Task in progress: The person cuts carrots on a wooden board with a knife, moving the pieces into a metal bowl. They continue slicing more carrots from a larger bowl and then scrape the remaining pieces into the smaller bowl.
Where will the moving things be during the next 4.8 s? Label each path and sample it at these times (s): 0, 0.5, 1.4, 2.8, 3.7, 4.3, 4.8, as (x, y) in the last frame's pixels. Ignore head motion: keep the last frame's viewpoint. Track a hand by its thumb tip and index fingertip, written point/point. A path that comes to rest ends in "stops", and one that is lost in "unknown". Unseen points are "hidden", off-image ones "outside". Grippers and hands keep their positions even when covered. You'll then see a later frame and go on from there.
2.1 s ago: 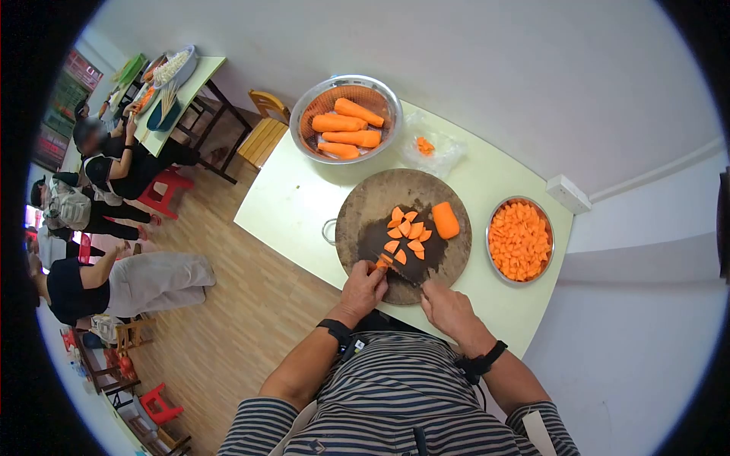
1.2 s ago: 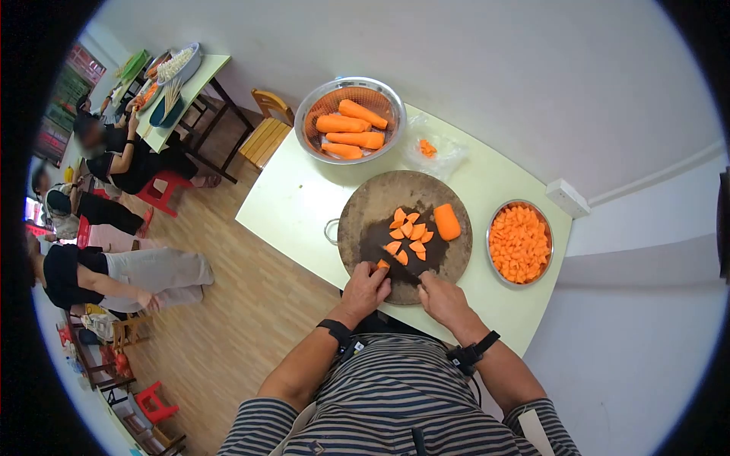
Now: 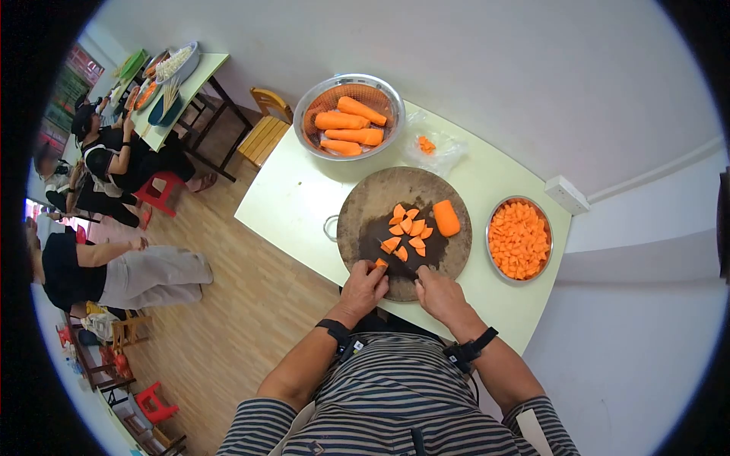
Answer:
cleaver with patterned blade: (395, 256) (395, 279) (389, 258) (386, 270) (379, 264) (387, 281) (370, 264)
right hand: (418, 284)/(424, 280) (423, 308)/(430, 303) (417, 287)/(422, 283) (414, 295)/(420, 290) (402, 282)/(408, 278) (419, 309)/(424, 303) (402, 290)/(408, 286)

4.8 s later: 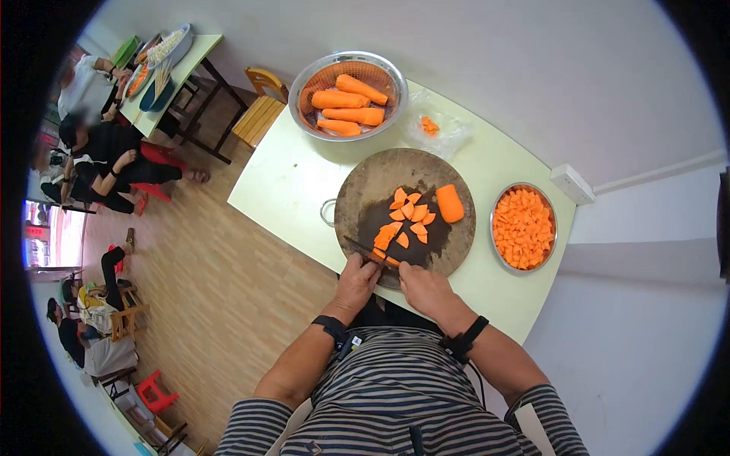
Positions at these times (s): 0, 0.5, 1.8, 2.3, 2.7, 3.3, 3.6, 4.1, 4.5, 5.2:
cleaver with patterned blade: (370, 252) (382, 264) (379, 258) (379, 266) (371, 267) (373, 250) (378, 254) stops
right hand: (403, 279)/(410, 275) (415, 293)/(421, 287) (408, 284)/(416, 279) (411, 294)/(417, 287) (405, 291)/(413, 288) (400, 277)/(409, 271) (401, 280)/(410, 273) (403, 282)/(410, 275) (405, 288)/(411, 280) (404, 289)/(412, 282)

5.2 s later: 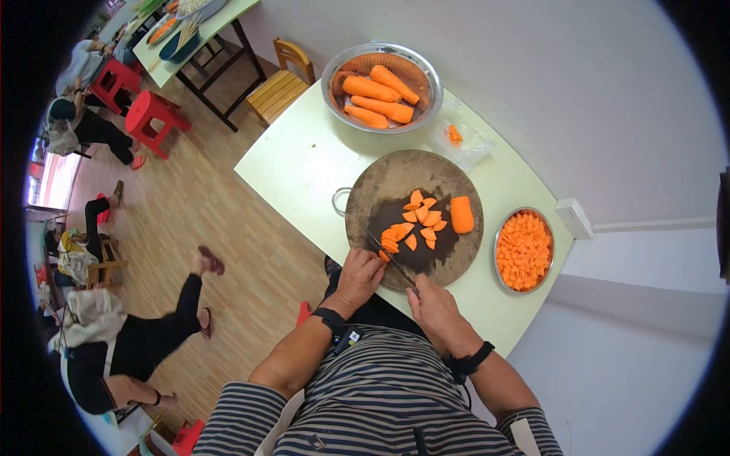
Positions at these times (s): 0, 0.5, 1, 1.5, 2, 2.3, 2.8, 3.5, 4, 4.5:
cleaver with patterned blade: (389, 255) (387, 258) (375, 253) (377, 246) (381, 243) (383, 242) (407, 231) (395, 233) (447, 216) (452, 215)
carrot strip: (383, 256) (384, 255) (383, 256) (376, 253) (370, 250) (362, 252) (361, 252) hidden hidden hidden
pile of carrot slices: (414, 223) (414, 223) (414, 223) (414, 223) (414, 223) (414, 223) (425, 222) (448, 221) (448, 221) (435, 218)
left hand: (381, 267)/(382, 260) (381, 268)/(382, 260) (379, 271)/(381, 263) (381, 265)/(379, 257) (365, 253)/(365, 243) (358, 253)/(361, 246) (360, 248)/(362, 247) (392, 242)/(387, 226) (383, 225)/(383, 226) (397, 222)/(410, 228)
right hand: (409, 291)/(417, 285) (407, 291)/(416, 284) (400, 290)/(408, 287) (399, 280)/(407, 276) (403, 278)/(412, 272) (404, 277)/(411, 270) (419, 272)/(424, 264) (424, 277)/(428, 255) (450, 254)/(449, 256) (455, 251)/(454, 255)

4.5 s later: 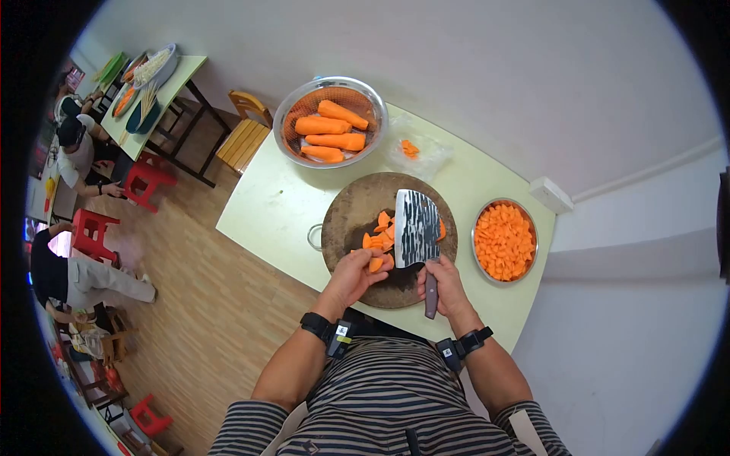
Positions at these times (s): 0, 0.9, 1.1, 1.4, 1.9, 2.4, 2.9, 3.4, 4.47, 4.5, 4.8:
cleaver with patterned blade: (416, 228) (404, 251) (427, 244) (413, 256) (430, 255) (399, 260) (405, 260) (471, 262) (539, 261) (538, 260) (513, 253)
pile of carrot slices: (380, 243) (394, 229) (398, 223) (412, 223) (403, 225) (396, 224) (403, 225) (530, 238) hidden hidden hidden
left hand: (367, 247)/(382, 249) (392, 269)/(367, 230) (394, 263)/(370, 219) (399, 250)/(394, 221) (392, 278)/(374, 229) (401, 269)/(394, 229) (407, 266)/(405, 235) (475, 269)/(480, 238) (437, 241)/(431, 220) (420, 241)/(411, 221) (365, 257)/(353, 244)
right hand: (427, 261)/(428, 265) (420, 280)/(424, 269) (432, 274)/(437, 265) (425, 282)/(430, 273) (437, 282)/(437, 290) (398, 284)/(398, 290) (404, 287)/(402, 290) (471, 288)/(468, 294) (533, 293)/(533, 297) (532, 293)/(532, 298) (511, 289)/(512, 294)

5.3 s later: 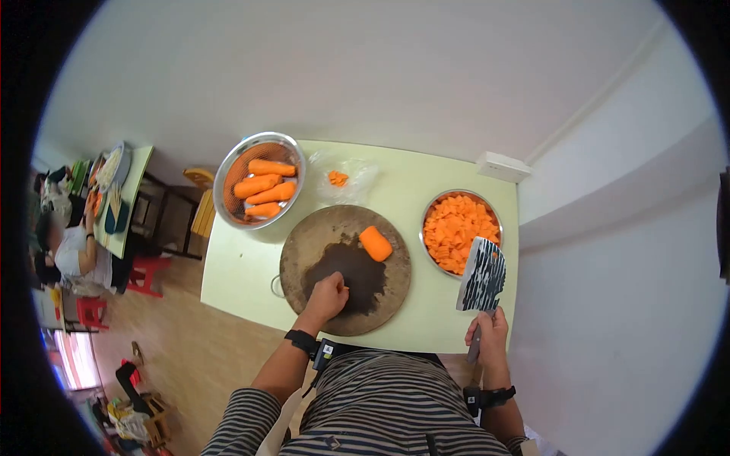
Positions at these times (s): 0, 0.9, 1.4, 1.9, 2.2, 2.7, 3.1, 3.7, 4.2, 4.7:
cleaver with patterned blade: (481, 275) (508, 306) (375, 302) (362, 306) (357, 306) (350, 310) (350, 309) (342, 303) (339, 287) (361, 301)
small carrot wedge: (353, 285) (424, 277) (384, 292) (349, 304) (347, 305) (345, 302) (347, 301) (348, 302) (346, 307) (347, 258)
tiny carrot trimming: hidden hidden hidden hidden hidden hidden hidden hidden (349, 298) (366, 297)
left hand: (345, 290)/(341, 285) (418, 275)/(420, 272) (352, 302)/(347, 306) (347, 304)/(349, 307) (344, 307)/(348, 310) (344, 307)/(348, 310) (346, 310)/(350, 308) (346, 310)/(348, 309) (343, 313)/(345, 314) (343, 267)/(342, 268)
right hand: (480, 312)/(483, 317) (497, 341)/(497, 342) (401, 334)/(399, 319) (392, 337)/(390, 326) (386, 338)/(383, 323) (380, 342)/(378, 324) (377, 342)/(377, 324) (368, 334)/(370, 321) (368, 320)/(369, 308) (392, 327)/(389, 312)

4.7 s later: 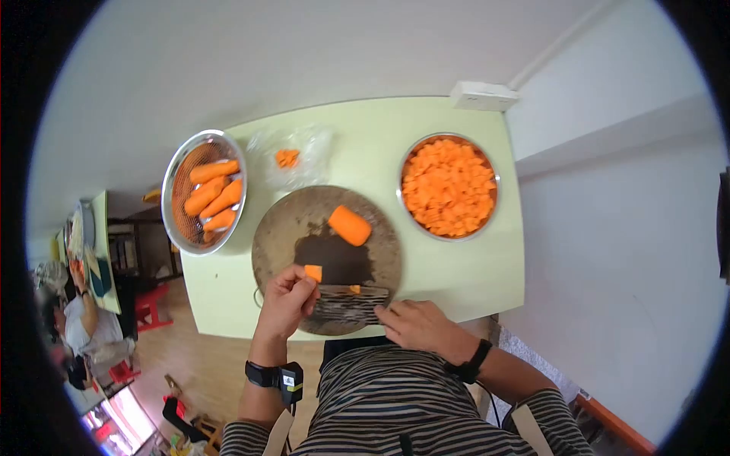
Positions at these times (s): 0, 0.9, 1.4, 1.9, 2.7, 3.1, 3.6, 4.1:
cleaver with patterned blade: (348, 304) (374, 301) (352, 321) (379, 312) (411, 304) (401, 280) (323, 286) (323, 288)
large carrot chunk: (350, 226) (350, 226) (350, 226) (350, 226) (353, 227) (335, 261) (321, 271) (320, 270)
tiny carrot trimming: (355, 290) (376, 277) hidden hidden hidden hidden hidden hidden
left hand: (314, 278)/(313, 281) (352, 262)/(342, 246) (353, 295)/(352, 289) (267, 173)/(272, 172) (347, 248)/(355, 213) (331, 280)/(336, 250) (312, 288)/(307, 289) (310, 272)/(308, 275)
right hand: (390, 325)/(383, 309) (421, 323)/(412, 308) (402, 336)/(387, 321) (424, 341)/(415, 325) (441, 339)/(440, 321) (436, 320)/(437, 303) (371, 311)/(363, 291) (368, 314)/(361, 295)

